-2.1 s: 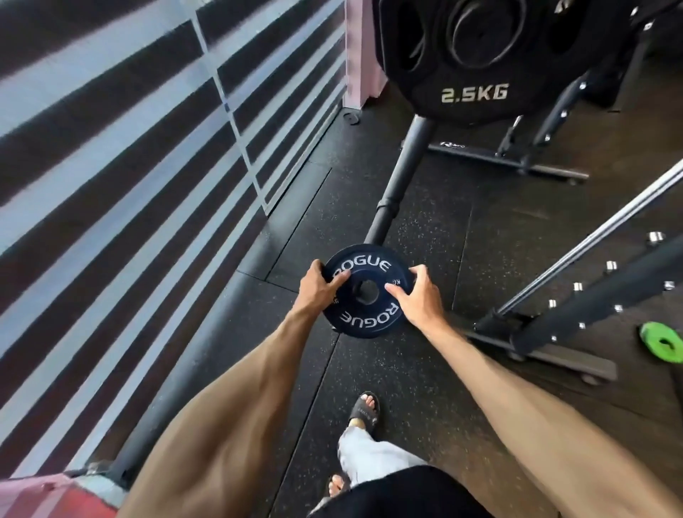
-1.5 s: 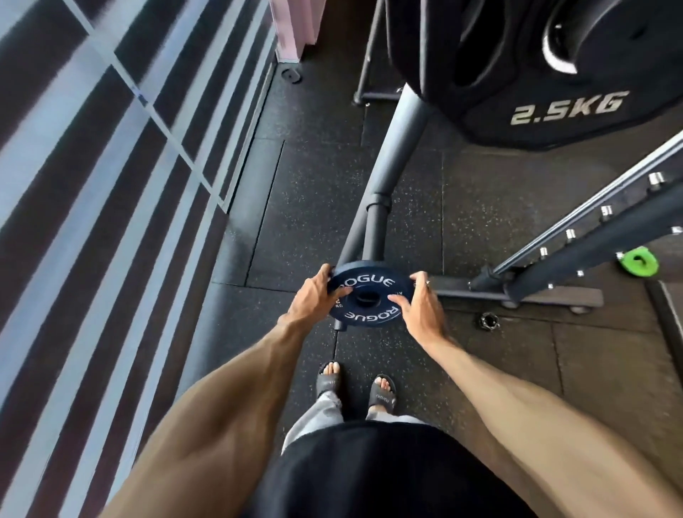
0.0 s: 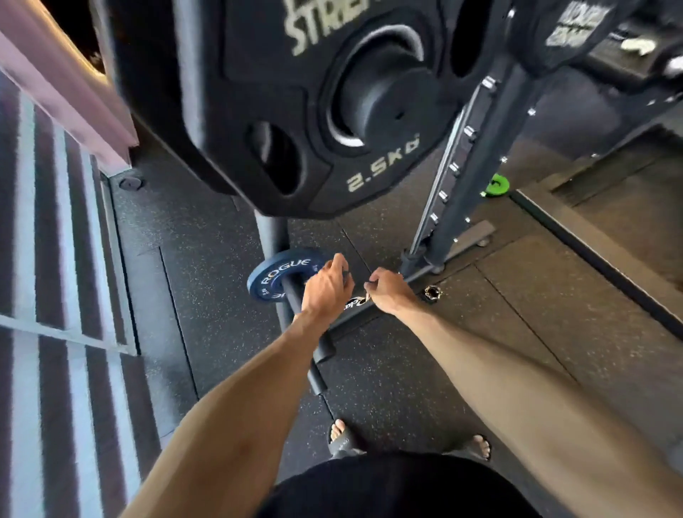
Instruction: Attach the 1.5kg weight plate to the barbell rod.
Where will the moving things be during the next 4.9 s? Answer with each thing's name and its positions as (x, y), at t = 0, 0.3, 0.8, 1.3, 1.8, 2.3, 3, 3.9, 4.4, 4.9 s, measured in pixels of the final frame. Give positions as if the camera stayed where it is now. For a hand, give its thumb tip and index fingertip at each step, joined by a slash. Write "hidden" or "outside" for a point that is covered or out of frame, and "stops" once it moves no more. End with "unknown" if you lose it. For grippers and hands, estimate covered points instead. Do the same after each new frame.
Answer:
green Rogue weight plate: (496, 185) (496, 185) (496, 185) (496, 185) (496, 185) (496, 185) (496, 185) (493, 180) (477, 172) (471, 184)
left hand: (346, 274)/(342, 271) (479, 302)/(466, 304) (654, 307)/(644, 314) (682, 234)/(677, 238) (618, 168)/(614, 178) (595, 123)/(600, 126) (517, 139)/(513, 146) (506, 184)/(494, 180) (482, 173)/(476, 177) (476, 181)/(472, 189)
right hand: (366, 282)/(372, 285) (501, 307)/(501, 312) outside/(681, 331) outside (648, 163)/(644, 173) (610, 124)/(607, 133) (530, 140)/(529, 145) (499, 175)/(504, 181) (493, 188)/(487, 181) (487, 179)/(487, 176)

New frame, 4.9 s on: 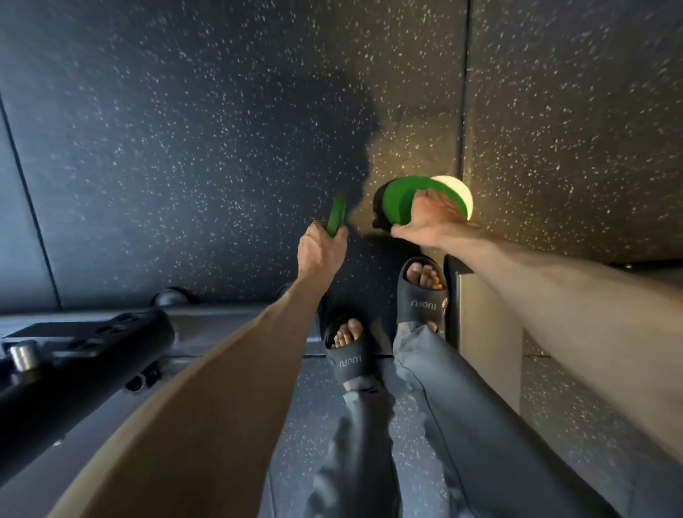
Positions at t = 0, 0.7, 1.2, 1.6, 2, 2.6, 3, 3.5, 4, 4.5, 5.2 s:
green Rogue weight plate: (336, 216) outside hidden hidden outside outside outside outside outside outside outside
green Rogue weight plate: (423, 202) hidden hidden hidden hidden outside outside outside outside outside hidden

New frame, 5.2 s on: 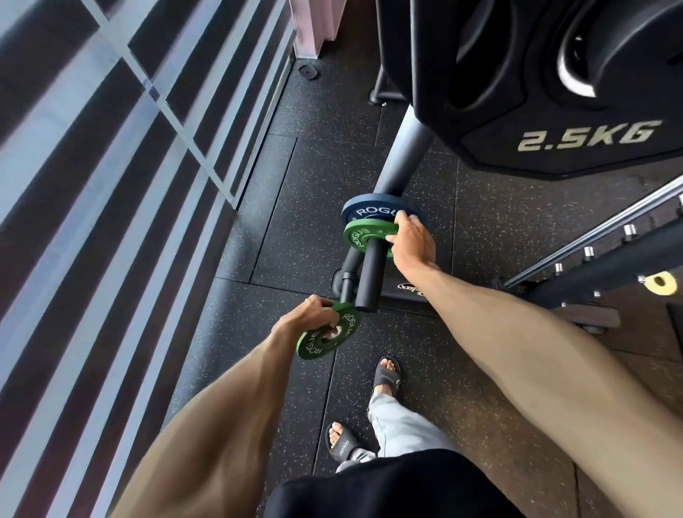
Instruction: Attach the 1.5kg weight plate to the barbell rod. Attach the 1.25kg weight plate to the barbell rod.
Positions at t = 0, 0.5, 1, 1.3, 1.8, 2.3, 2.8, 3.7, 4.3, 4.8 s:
green Rogue weight plate: (329, 331) (344, 331) (360, 322) (364, 318) (374, 291) (380, 254) (382, 266) hidden hidden hidden
left hand: (332, 323)/(339, 321) (334, 319)/(344, 314) (350, 312)/(353, 301) (354, 306)/(356, 296) (353, 289)/(361, 279) (362, 247)/(369, 233) (458, 342)/(457, 341) outside outside outside
right hand: (394, 237)/(397, 225) (395, 329)/(386, 320) (388, 328)/(389, 307) (387, 318)/(391, 302) (395, 307)/(400, 294) (406, 266)/(407, 251) (484, 366)/(480, 366) outside outside outside

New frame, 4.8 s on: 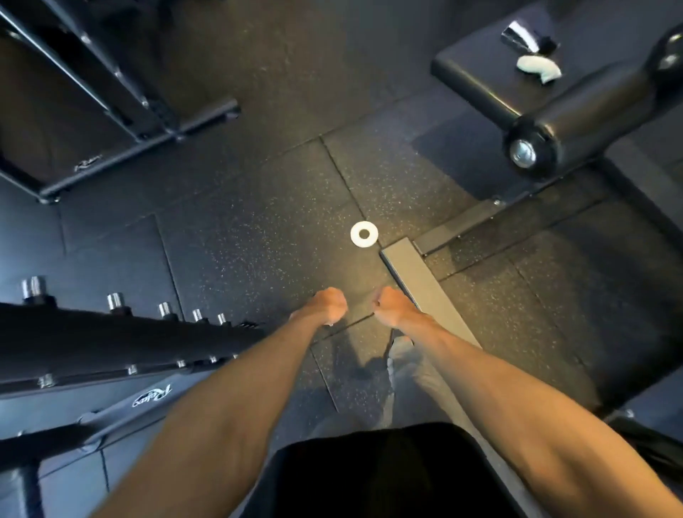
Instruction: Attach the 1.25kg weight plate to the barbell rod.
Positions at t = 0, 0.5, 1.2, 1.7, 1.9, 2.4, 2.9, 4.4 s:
small cream Rogue weight plate: (364, 234) (364, 234) (364, 234) (364, 233) (365, 234) (367, 219) (362, 246) outside
left hand: (338, 306)/(338, 311) (352, 211)/(353, 218) (357, 227)/(352, 228) (359, 233)/(343, 228) (358, 234)/(348, 231) (363, 212)/(357, 214) (350, 236)/(338, 244) outside
right hand: (374, 303)/(374, 304) (373, 219)/(376, 225) (371, 228)/(375, 225) (366, 234)/(378, 230) (367, 234)/(379, 231) (370, 220)/(379, 222) (365, 224)/(378, 249) outside

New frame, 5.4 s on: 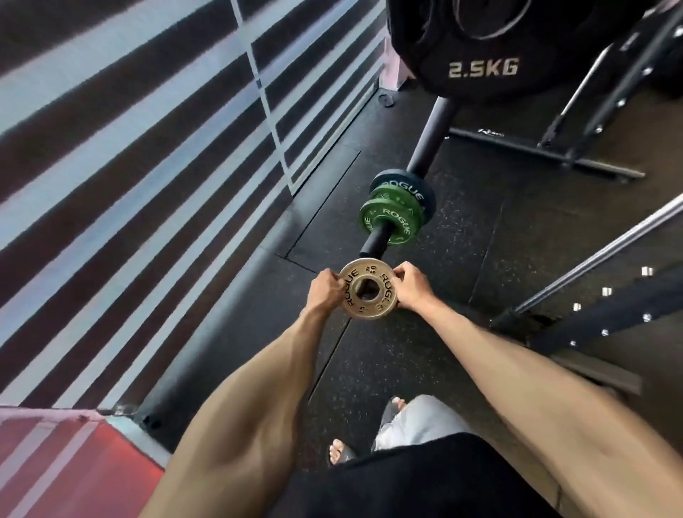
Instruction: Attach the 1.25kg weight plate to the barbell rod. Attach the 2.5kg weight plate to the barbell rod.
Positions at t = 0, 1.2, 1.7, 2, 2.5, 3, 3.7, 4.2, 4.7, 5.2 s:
small cream Rogue weight plate: (368, 288) (384, 257) (398, 227) (403, 223) (401, 217) (396, 213) stops
black 2.5kg Hammer Strength plate: (489, 21) (489, 21) (489, 21) (489, 21) (489, 21) (489, 21) outside outside stops
left hand: (340, 283)/(342, 291) (361, 232)/(358, 248) (378, 209)/(381, 210) unknown
right hand: (391, 277)/(393, 277) (390, 250)/(389, 267) (404, 212)/(405, 234) (410, 204)/(416, 227) (404, 196)/(406, 214) (381, 89)/(380, 100) outside outside outside outside

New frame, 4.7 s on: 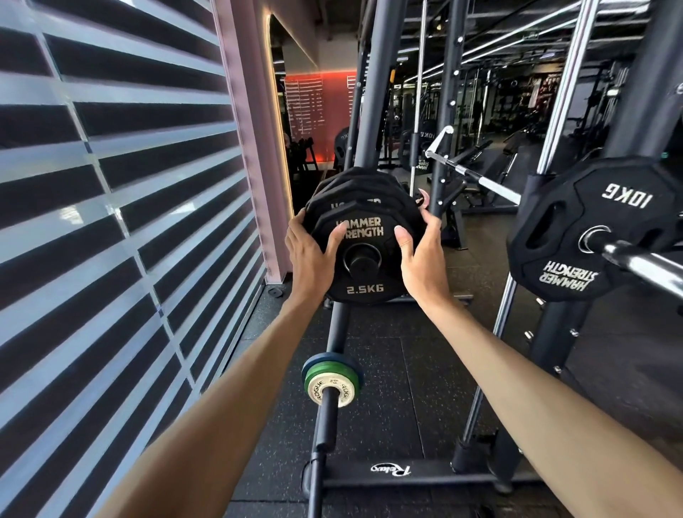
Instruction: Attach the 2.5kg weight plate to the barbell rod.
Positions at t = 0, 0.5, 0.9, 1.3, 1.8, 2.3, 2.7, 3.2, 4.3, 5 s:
left hand: (345, 223)/(312, 214) (342, 226)/(310, 220) (336, 230)/(307, 231) (338, 224)/(309, 218) (345, 218)/(313, 206) (343, 216)/(312, 208) (340, 214)/(311, 208) (344, 185)/(335, 175) (180, 332)/(177, 344) (205, 340)/(206, 346)
right hand: (399, 227)/(418, 213) (398, 221)/(415, 206) (390, 215)/(406, 196) (395, 216)/(412, 201) (403, 224)/(419, 213) (402, 219)/(415, 205) (400, 215)/(413, 200) (405, 184)/(397, 182) (194, 320)/(202, 327) (217, 341)/(219, 346)

